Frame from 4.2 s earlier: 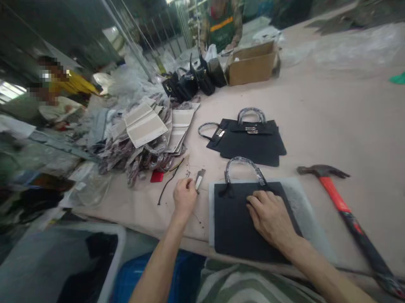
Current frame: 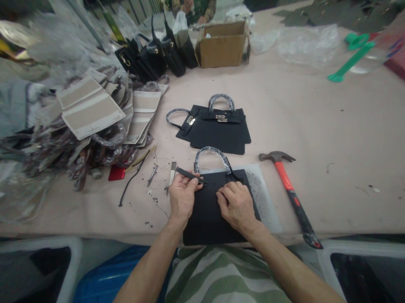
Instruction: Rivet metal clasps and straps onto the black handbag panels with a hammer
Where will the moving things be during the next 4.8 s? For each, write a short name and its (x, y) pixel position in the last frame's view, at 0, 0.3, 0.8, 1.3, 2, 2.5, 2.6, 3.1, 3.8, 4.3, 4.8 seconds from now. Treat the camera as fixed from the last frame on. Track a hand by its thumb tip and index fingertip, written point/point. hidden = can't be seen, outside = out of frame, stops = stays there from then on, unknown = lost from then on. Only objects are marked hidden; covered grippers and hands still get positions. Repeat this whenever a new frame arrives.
flat dark steel two-prong punch: (190, 176) (191, 179) (194, 185) (195, 184) (195, 184) (196, 183) (196, 183) (196, 183) (204, 182) stops
left hand: (199, 177)/(192, 172) (199, 182)/(195, 176) (200, 186)/(200, 181) (201, 185)/(201, 182) (202, 185)/(202, 181) (202, 184)/(203, 181) (202, 184)/(203, 181) (204, 185)/(204, 182) (210, 183)/(210, 181) stops
right hand: (219, 192)/(219, 195) (219, 192)/(219, 196) (217, 196)/(215, 195) (217, 195)/(214, 195) (216, 195)/(212, 189) (216, 194)/(212, 190) (217, 194)/(212, 190) (220, 194)/(217, 196) stops

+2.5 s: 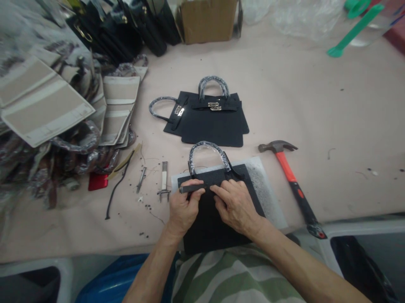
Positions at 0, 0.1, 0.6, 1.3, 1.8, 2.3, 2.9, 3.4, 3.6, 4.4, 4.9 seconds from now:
flat dark steel two-prong punch: (193, 188) (193, 188) (193, 188) (201, 186) (199, 185) (198, 184) (201, 185) (194, 186) (193, 186) (194, 187) (201, 185)
left hand: (200, 187)/(201, 183) (200, 187)/(201, 183) (202, 188)/(202, 184) (208, 185)/(209, 183) (208, 185)/(208, 183) (207, 184)/(208, 183) (209, 184)/(210, 183) (201, 185)/(202, 183) (201, 185)/(202, 182) (201, 185)/(204, 182) (209, 184)/(210, 181)
right hand: (217, 196)/(211, 191) (217, 196)/(211, 191) (221, 195)/(217, 197) (223, 195)/(219, 196) (225, 195)/(220, 196) (225, 194)/(220, 195) (224, 194)/(220, 195) (227, 193)/(222, 194) (232, 191)/(226, 193) stops

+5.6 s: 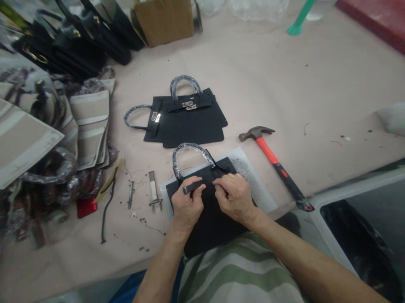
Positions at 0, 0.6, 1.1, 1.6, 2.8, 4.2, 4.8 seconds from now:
flat dark steel two-prong punch: (193, 186) (194, 185) (194, 183) (196, 178) (191, 180) (187, 186) (188, 185)

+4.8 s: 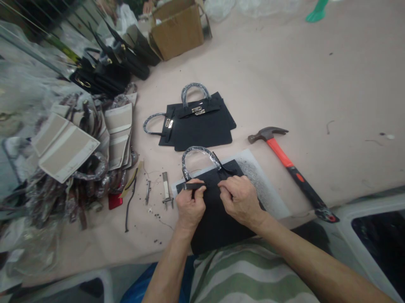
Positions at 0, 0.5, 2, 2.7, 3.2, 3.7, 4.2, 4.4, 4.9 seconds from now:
red and black claw hammer: (289, 166) (289, 166) hidden (252, 172) (239, 170) stops
flat dark steel two-prong punch: (194, 186) (195, 184) (199, 180) (198, 183) (196, 190) (189, 185) (193, 186) stops

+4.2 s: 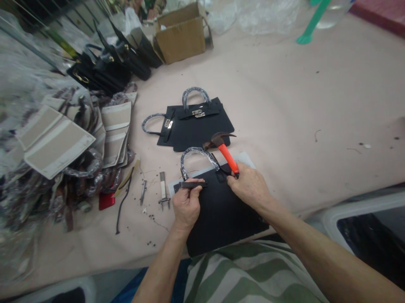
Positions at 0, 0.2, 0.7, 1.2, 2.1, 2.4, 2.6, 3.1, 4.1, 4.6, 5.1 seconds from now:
flat dark steel two-prong punch: (192, 185) (195, 184) (192, 186) (192, 185) (195, 183) (195, 182) (194, 182) (196, 183) (199, 182) (199, 182) (171, 185)
left hand: (198, 186)/(198, 182) (200, 184)/(201, 181) (197, 186)/(198, 183) (199, 185)/(198, 182) (201, 184)/(202, 181) (201, 182)/(201, 180) (201, 182)/(201, 180) (201, 183)/(202, 180) (204, 183)/(206, 180) (203, 184)/(206, 181) (179, 184)/(178, 181)

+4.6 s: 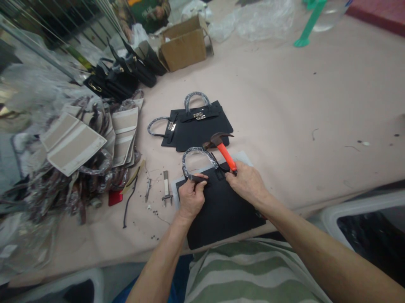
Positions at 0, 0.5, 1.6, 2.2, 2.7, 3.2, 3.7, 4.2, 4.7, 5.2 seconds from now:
red and black claw hammer: (234, 170) (234, 168) (235, 168) (239, 164) (242, 181) (261, 178) (278, 165) (276, 170) stops
flat dark steel two-prong punch: (198, 178) (173, 180) (198, 179) (202, 177) (205, 175) (206, 174) (206, 176) (191, 173) (147, 181) (152, 182)
left hand: (203, 180)/(205, 177) (180, 180)/(179, 177) (201, 180)/(203, 177) (205, 180)/(208, 177) (205, 180)/(208, 176) (205, 180)/(209, 177) (206, 180)/(209, 176) (193, 172)/(195, 170) (150, 182)/(152, 182) (164, 183)/(163, 187)
right hand: (229, 172)/(232, 171) (229, 171)/(231, 171) (229, 171)/(231, 172) (234, 161)/(239, 173) (242, 185)/(256, 195) (259, 186)/(269, 196) (275, 164)/(281, 176) (217, 190)/(216, 173) (218, 188)/(215, 173) (217, 185)/(216, 172)

